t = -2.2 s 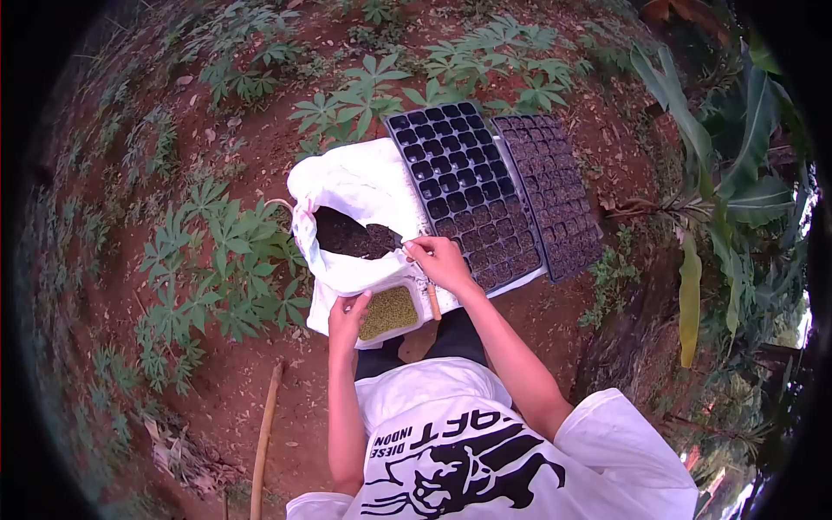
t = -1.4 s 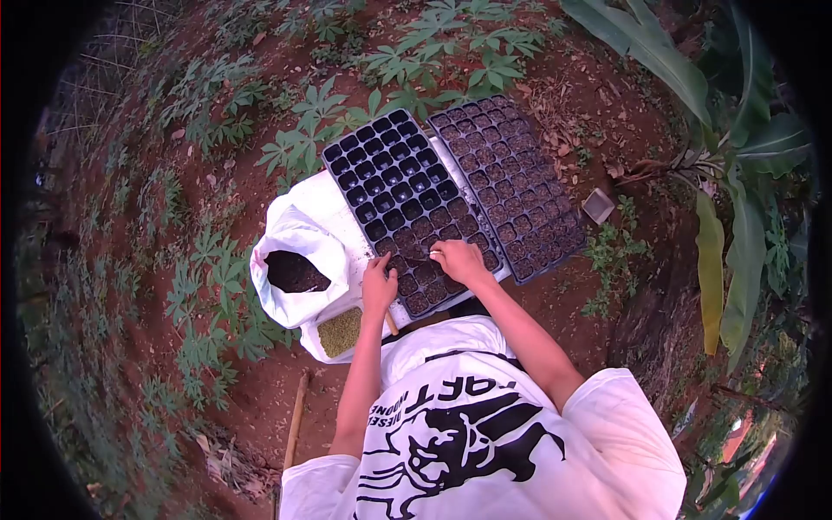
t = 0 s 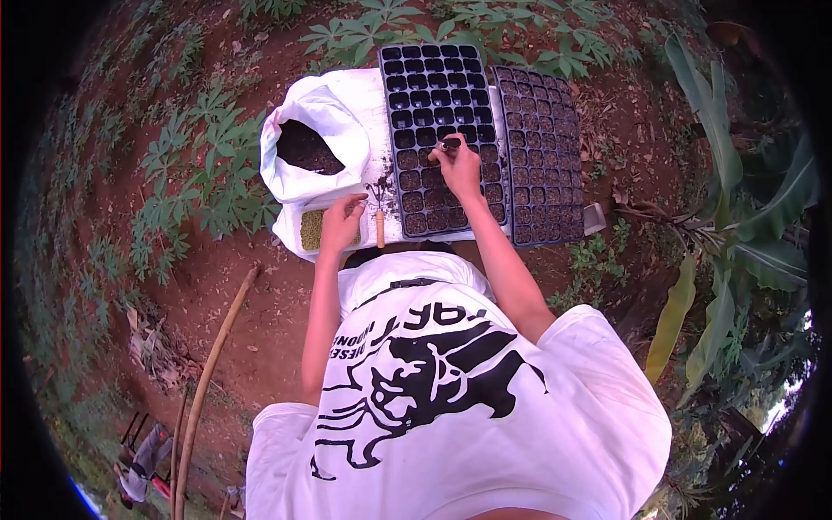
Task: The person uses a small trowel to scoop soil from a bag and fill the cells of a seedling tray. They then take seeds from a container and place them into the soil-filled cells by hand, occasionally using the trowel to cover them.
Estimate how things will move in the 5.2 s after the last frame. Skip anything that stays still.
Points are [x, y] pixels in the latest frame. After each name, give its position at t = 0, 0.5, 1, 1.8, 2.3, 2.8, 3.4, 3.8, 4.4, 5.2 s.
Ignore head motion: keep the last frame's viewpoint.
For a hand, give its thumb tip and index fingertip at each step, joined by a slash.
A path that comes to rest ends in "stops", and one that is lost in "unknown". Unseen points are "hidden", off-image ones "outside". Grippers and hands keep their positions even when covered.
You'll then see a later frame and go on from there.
small trowel with wooden handle: [445, 148] [433, 144] [444, 137] [440, 147] [435, 143] [438, 150] [437, 150] [434, 142] [448, 144] [542, 191]
left hand: [361, 206]/[364, 197] [350, 202]/[352, 191] [350, 197]/[352, 186] [357, 203]/[360, 191] [351, 208]/[352, 198] [341, 211]/[343, 201] [345, 214]/[347, 203] [340, 217]/[343, 205] [340, 215]/[342, 203] [422, 193]/[420, 199]
right hand: [437, 151]/[445, 142] [425, 148]/[433, 140] [434, 139]/[442, 130] [431, 149]/[441, 141] [423, 151]/[432, 143] [424, 155]/[434, 148] [427, 154]/[435, 146] [423, 147]/[432, 140] [436, 148]/[445, 139] [532, 203]/[533, 201]

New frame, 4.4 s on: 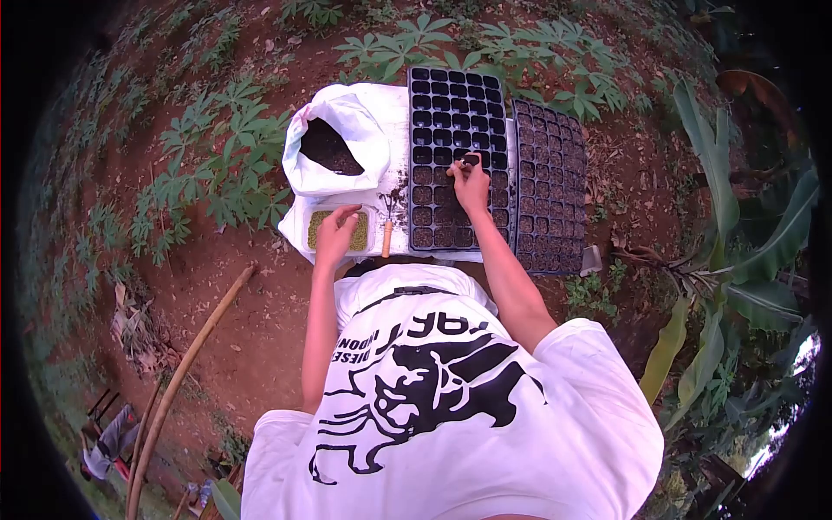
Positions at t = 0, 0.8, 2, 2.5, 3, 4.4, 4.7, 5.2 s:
small trowel with wooden handle: [465, 164] [545, 219] [487, 168] [477, 169] [478, 169] [479, 172] [454, 189] [354, 136]
left hand: [354, 214]/[358, 204] [435, 205]/[432, 212] [447, 204]/[451, 183] [443, 201]/[450, 184] [445, 205]/[449, 185] [383, 219]/[377, 226] [327, 234]/[317, 226] [288, 219]/[289, 210]
right hand: [454, 165]/[463, 158] [538, 228]/[539, 228] [481, 167]/[484, 162] [471, 166]/[475, 160] [471, 167]/[475, 164] [475, 176]/[480, 168] [447, 204]/[448, 182] [357, 135]/[362, 129]

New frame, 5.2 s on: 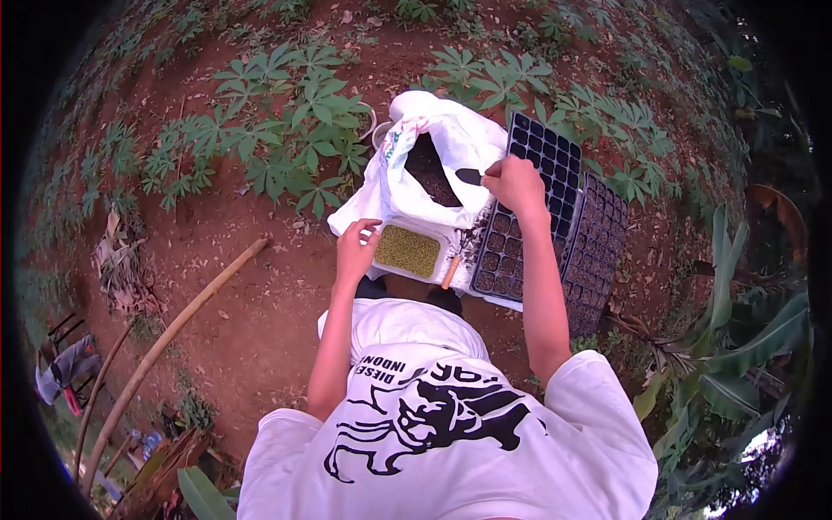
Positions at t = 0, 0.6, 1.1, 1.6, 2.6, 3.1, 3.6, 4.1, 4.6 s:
small trowel with wooden handle: [477, 178] [446, 193] [458, 191] stops
half-filled black seedling tray: [528, 209] [528, 209] [528, 209] [528, 209] [528, 209] [528, 217] [527, 216] [528, 232] [526, 238]
left hand: [376, 233]/[378, 222] [370, 221]/[374, 214] [413, 249]/[411, 244] [458, 261]/[453, 253] [473, 246]/[470, 232] [480, 257]/[478, 234] [472, 259]/[472, 235] [467, 276]/[475, 250] [465, 286]/[472, 260]
right hand: [489, 184]/[492, 177] [456, 196]/[467, 190] [517, 254]/[517, 276] [536, 304]/[540, 302] [549, 297]/[562, 287] [555, 294]/[559, 287] [554, 296]/[558, 288] [548, 314]/[550, 305] [541, 322]/[545, 313]

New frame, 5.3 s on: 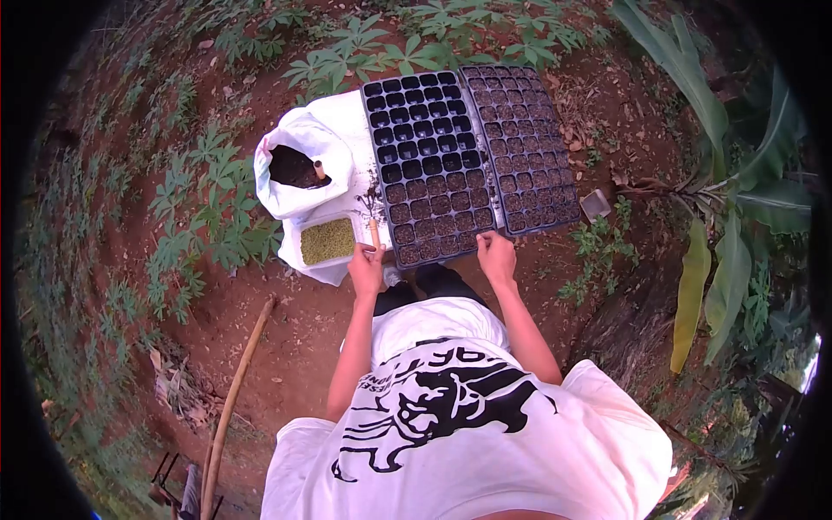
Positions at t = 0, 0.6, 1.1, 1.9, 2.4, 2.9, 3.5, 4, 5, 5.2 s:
small trowel with wooden handle: [318, 172] [318, 172] [309, 179] [294, 189] [292, 176] [306, 167] [312, 169] [431, 159] [410, 157] [411, 158]
left hand: [381, 248]/[371, 251] [280, 239]/[271, 237] [285, 220]/[287, 219] [286, 222]/[288, 221] [289, 223]/[283, 221] [294, 221]/[280, 218] [325, 239]/[315, 239] [388, 202]/[381, 188] stops
right hand: [480, 236]/[484, 238] [313, 179]/[314, 151] [322, 178]/[331, 174] [290, 188]/[310, 187] [292, 174]/[313, 175] [309, 161]/[326, 154] [318, 171]/[335, 167] [438, 159]/[450, 161] [404, 158]/[408, 155] [407, 158]/[412, 155]

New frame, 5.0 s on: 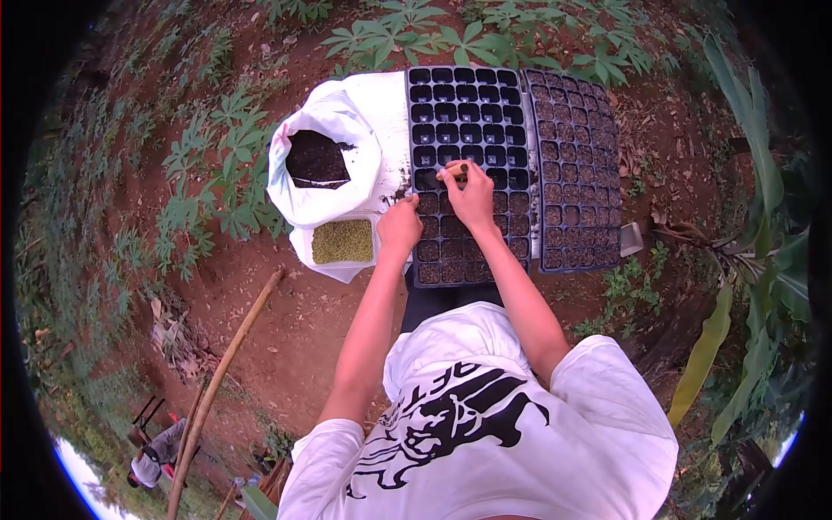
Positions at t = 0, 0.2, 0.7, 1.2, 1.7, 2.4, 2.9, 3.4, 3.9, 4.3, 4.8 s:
small trowel with wooden handle: [451, 173] [453, 174] [415, 171] [330, 154] [314, 157] [319, 149] [380, 158] [452, 194] [443, 188] [456, 203] [476, 217]
left hand: [411, 212]/[415, 198] [412, 212]/[416, 199] [335, 252]/[333, 261] [266, 179]/[263, 164] [263, 151]/[278, 135] [278, 163]/[268, 150] [273, 182]/[263, 181] [371, 208]/[371, 206] [417, 218]/[421, 181] [418, 212]/[424, 176] [420, 211]/[430, 182]
right hand: [444, 172]/[449, 168] [448, 172]/[454, 169] [433, 176]/[430, 174] [332, 161]/[337, 151] [307, 156]/[321, 160] [323, 153]/[338, 158] [386, 160]/[404, 170] [459, 194]/[472, 200] [447, 184]/[464, 184] [463, 207]/[473, 209] [484, 225]/[490, 229]

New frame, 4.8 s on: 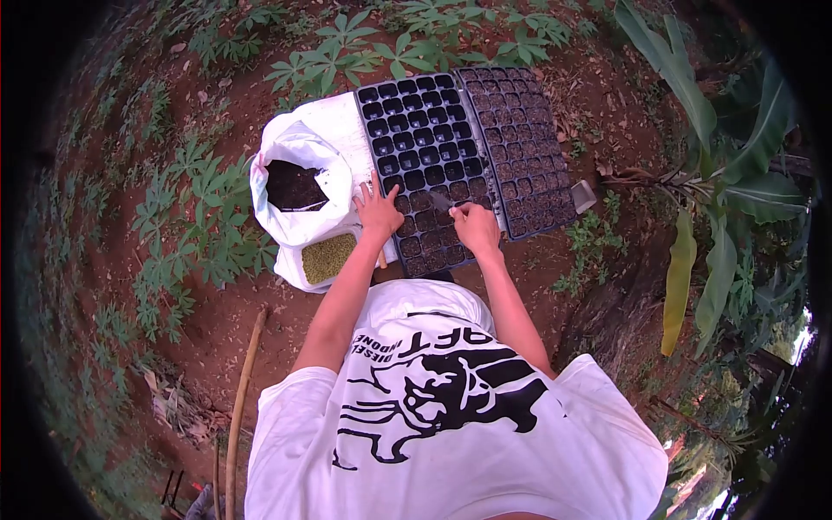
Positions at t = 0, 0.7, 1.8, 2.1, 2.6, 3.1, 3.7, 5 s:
small trowel with wooden handle: [447, 205] [493, 218] [505, 216] [504, 216] [489, 212] [393, 183] hidden [302, 189]
left hand: [395, 214]/[398, 187] [394, 205]/[392, 182] [403, 201]/[398, 181] [405, 206]/[401, 189] [393, 209]/[393, 189] [344, 197]/[338, 198] [280, 212]/[265, 202] [276, 221]/[267, 204]
right hand: [456, 210]/[460, 213] [502, 223]/[504, 226] [516, 219]/[515, 221] [515, 219]/[515, 222] [498, 218]/[501, 222] [401, 188]/[413, 193] [297, 186]/[304, 181] [303, 196]/[317, 192]

